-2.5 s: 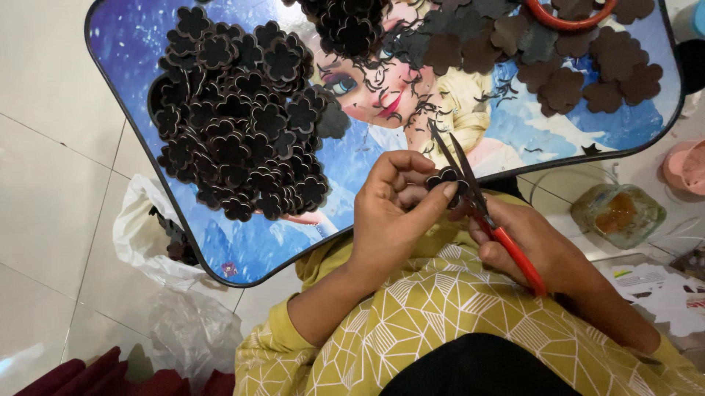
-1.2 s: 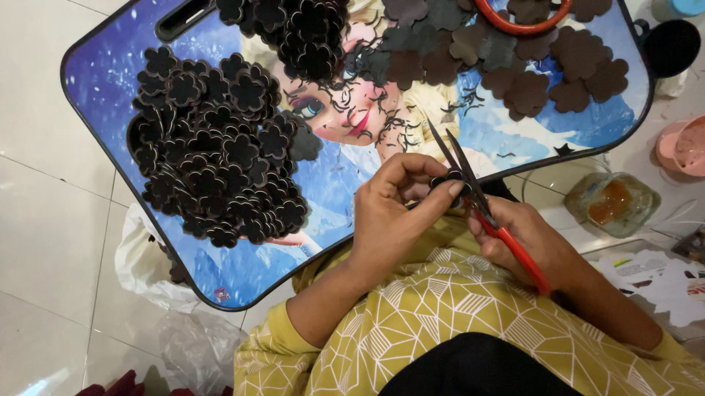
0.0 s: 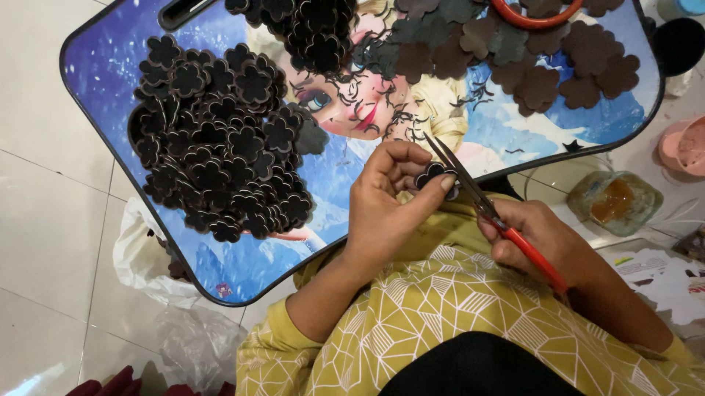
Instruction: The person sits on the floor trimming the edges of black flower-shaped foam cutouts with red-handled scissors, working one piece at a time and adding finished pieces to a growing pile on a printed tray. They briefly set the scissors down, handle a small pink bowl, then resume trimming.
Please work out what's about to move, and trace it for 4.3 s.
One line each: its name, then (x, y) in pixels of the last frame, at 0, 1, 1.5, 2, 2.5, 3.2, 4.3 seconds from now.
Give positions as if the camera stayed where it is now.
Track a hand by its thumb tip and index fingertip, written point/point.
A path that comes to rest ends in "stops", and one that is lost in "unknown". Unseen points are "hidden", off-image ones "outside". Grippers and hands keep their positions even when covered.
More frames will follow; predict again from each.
black flower-shaped foam cutout: (437, 180) (437, 170) (443, 177) (443, 175) (440, 170) (438, 170) (458, 181)
left hand: (447, 182)/(426, 158) (441, 179)/(421, 144) (450, 187)/(431, 152) (449, 186)/(428, 149) (440, 178)/(421, 144) (440, 177)/(421, 149) (460, 186)/(455, 180)
right hand: (494, 250)/(502, 242) (485, 250)/(481, 233) (485, 248)/(475, 225) (490, 250)/(493, 237) (489, 250)/(498, 240) (480, 249)/(495, 239) (489, 246)/(466, 223)

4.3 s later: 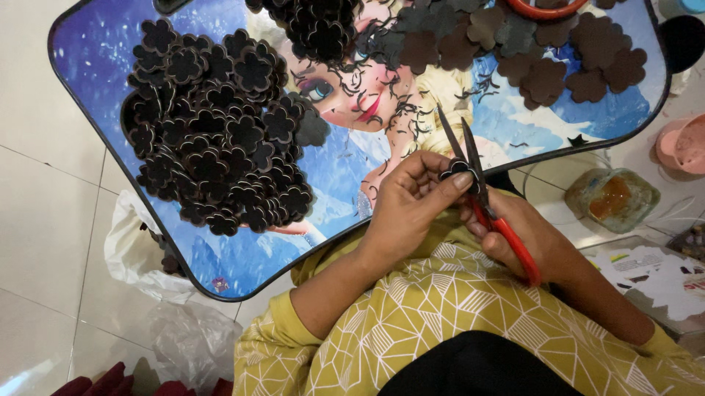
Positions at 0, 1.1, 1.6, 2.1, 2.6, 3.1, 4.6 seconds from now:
black flower-shaped foam cutout: (458, 176) (456, 177) (456, 176) (446, 176) (446, 174) (447, 175) (443, 168)
left hand: (461, 181)/(456, 175) (453, 178)/(454, 168) (454, 175)/(453, 168) (451, 175)/(455, 162) (452, 178)/(441, 155) (454, 180)/(442, 156) (450, 174)/(434, 151)
right hand: (490, 241)/(465, 219) (484, 240)/(474, 215) (488, 240)/(489, 230) (486, 241)/(473, 214) (483, 244)/(472, 215) (486, 245)/(486, 228) (482, 243)/(476, 220)

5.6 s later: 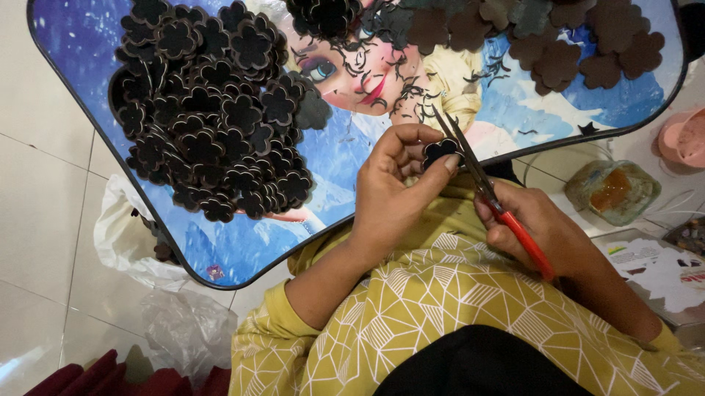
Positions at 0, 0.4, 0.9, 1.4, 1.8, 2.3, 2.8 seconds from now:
left hand: (452, 163)/(437, 135) (446, 160)/(432, 133) (443, 158)/(429, 134) (447, 162)/(436, 140) (455, 168)/(454, 145) stops
right hand: (484, 234)/(494, 221) (486, 235)/(498, 224) (485, 236)/(500, 228) (496, 225)/(476, 212) (486, 228)/(474, 204) (486, 228)/(487, 215) (487, 229)/(493, 218)

